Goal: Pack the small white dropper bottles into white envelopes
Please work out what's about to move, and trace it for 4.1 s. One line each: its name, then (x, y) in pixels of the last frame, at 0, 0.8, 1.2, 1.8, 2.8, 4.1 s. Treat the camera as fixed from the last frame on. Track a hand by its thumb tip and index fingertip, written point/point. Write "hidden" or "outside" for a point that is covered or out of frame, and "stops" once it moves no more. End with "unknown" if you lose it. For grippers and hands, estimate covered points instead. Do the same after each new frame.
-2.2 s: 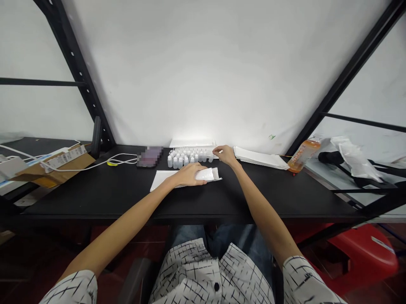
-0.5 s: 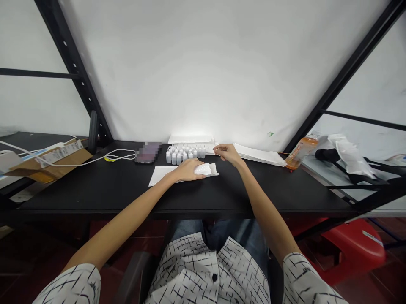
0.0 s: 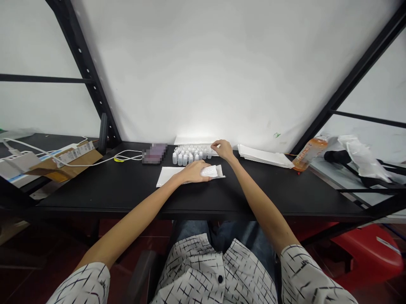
white padded envelope: (190, 175) (190, 175) (190, 175) (189, 175) (189, 178) (197, 136)
small white dropper bottle: (209, 154) (227, 164) (221, 167) (220, 171) hidden hidden
left hand: (211, 179)/(212, 171) (211, 178)/(213, 168) (212, 178)/(213, 169) (211, 178)/(213, 168) (207, 184)/(213, 167) (203, 141)/(201, 131)
right hand: (213, 146)/(211, 147) (231, 158)/(231, 159) (224, 164)/(224, 164) (224, 172)/(222, 171) (225, 164)/(227, 167) (240, 156)/(240, 162)

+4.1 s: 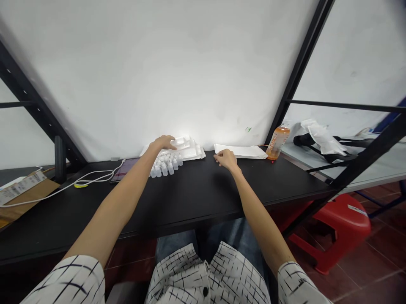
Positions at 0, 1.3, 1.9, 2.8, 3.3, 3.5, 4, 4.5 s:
white padded envelope: (173, 143) (164, 145) stops
white padded envelope: (240, 151) (238, 152) (206, 164) (166, 190) (157, 192) (159, 191) stops
small white dropper bottle: hidden hidden (174, 165) (174, 165) (176, 162) (191, 170) (195, 175) (197, 174)
left hand: (177, 147)/(175, 137) (181, 161)/(182, 164) (157, 158)/(158, 164) (188, 201)/(191, 183) (181, 198)/(188, 178) (181, 194)/(188, 176) (186, 198)/(187, 179) (184, 189)/(185, 178)
right hand: (216, 156)/(216, 161) (229, 154)/(229, 156) (210, 164)/(203, 163) (176, 161)/(176, 160) (179, 156)/(182, 158) (193, 161)/(197, 164) (195, 169)/(200, 170) (197, 171)/(202, 172)

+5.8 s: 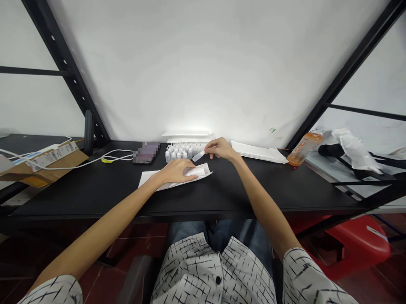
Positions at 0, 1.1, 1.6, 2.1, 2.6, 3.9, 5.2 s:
white padded envelope: (175, 177) (175, 176) (175, 176) (176, 175) (175, 175) (174, 171) (204, 160)
small white dropper bottle: hidden (199, 151) (199, 151) (203, 149) (213, 159) (204, 163) hidden
left hand: (198, 177)/(197, 170) (198, 179)/(197, 171) (192, 183)/(198, 171) (193, 179)/(199, 170) (194, 175)/(198, 168) (194, 173)/(198, 162) (195, 173)/(201, 150)
right hand: (206, 152)/(206, 153) (207, 171)/(205, 172) (193, 145)/(192, 146) (198, 144)/(200, 146) (219, 154)/(220, 155) (207, 169)/(205, 166) (227, 139)/(227, 149)

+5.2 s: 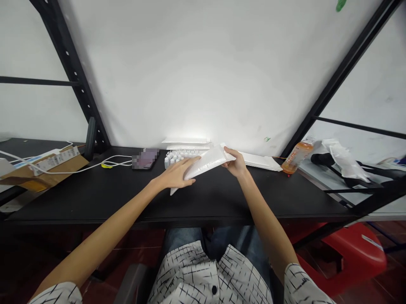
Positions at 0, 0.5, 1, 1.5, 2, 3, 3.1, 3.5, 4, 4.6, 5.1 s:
white padded envelope: (202, 165) (198, 136) (188, 138) stops
white padded envelope: (257, 160) (257, 160) (255, 159) (255, 153) (210, 175) (197, 184) (197, 184) (197, 184) (193, 184) (191, 183) (189, 184)
small white dropper bottle: hidden hidden hidden hidden (178, 164) (180, 164) (186, 163) (223, 163) (230, 170) (226, 173) (217, 177)
left hand: (193, 179)/(199, 156) (190, 150)/(192, 136) (187, 136)/(185, 130) (187, 137)/(188, 124) (165, 136)/(169, 133) (165, 145)/(169, 146) (166, 145)/(170, 146) (194, 166)/(195, 167) (214, 196)/(213, 180) (212, 191)/(216, 171) (211, 193)/(213, 177)
right hand: (224, 146)/(224, 155) (239, 149)/(238, 150) (252, 163)/(248, 159) (258, 158)/(253, 155) (220, 178)/(215, 181) (182, 156)/(183, 159) (186, 154)/(187, 158) (223, 153)/(229, 158) (231, 161)/(235, 166) (225, 162)/(229, 166) (216, 182)/(215, 181)

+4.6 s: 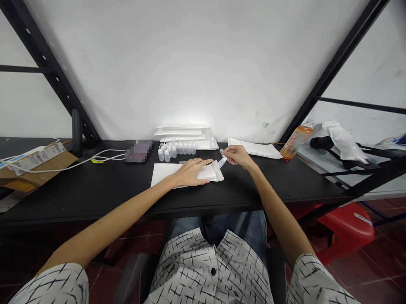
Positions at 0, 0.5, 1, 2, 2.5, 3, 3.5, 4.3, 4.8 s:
white padded envelope: (187, 174) (186, 176) (175, 180) (179, 172) (179, 172) (181, 174) (181, 177) (180, 173) (181, 173)
small white dropper bottle: (222, 162) (213, 167) hidden hidden hidden hidden hidden hidden hidden
small white dropper bottle: (222, 152) (222, 152) hidden hidden hidden (221, 153) (213, 169) hidden hidden
left hand: (208, 181)/(212, 161) (208, 183)/(209, 167) (198, 188)/(201, 173) (203, 176)/(202, 165) (201, 175)/(201, 163) (204, 177)/(203, 165) stops
right hand: (221, 151)/(225, 155) (212, 172)/(211, 171) (199, 156)/(201, 157) (215, 159)/(216, 161) (212, 156)/(213, 159) (224, 157)/(224, 156) (215, 167)/(214, 166) (211, 174)/(207, 172) (208, 170)/(202, 168)

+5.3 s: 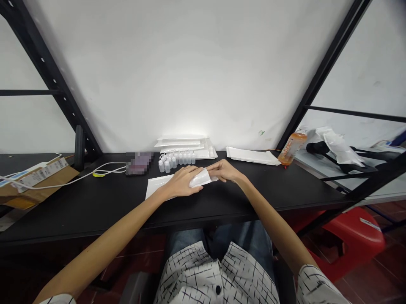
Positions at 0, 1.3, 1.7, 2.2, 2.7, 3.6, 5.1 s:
white padded envelope: (181, 183) (211, 118) (189, 136) stops
white padded envelope: (252, 155) (252, 155) (252, 155) (254, 155) (253, 154) (202, 185) (198, 186)
left hand: (201, 187)/(204, 169) (202, 130)/(207, 123) (187, 136)/(191, 129) (191, 138)/(196, 129) (196, 154)/(202, 152) (182, 167)/(185, 166) (197, 194)/(195, 183)
right hand: (206, 174)/(203, 174) (221, 154)/(222, 166) (222, 159)/(225, 168) (247, 161)/(243, 156) (249, 156)/(243, 153) (195, 161)/(195, 166) (188, 152)/(194, 152)

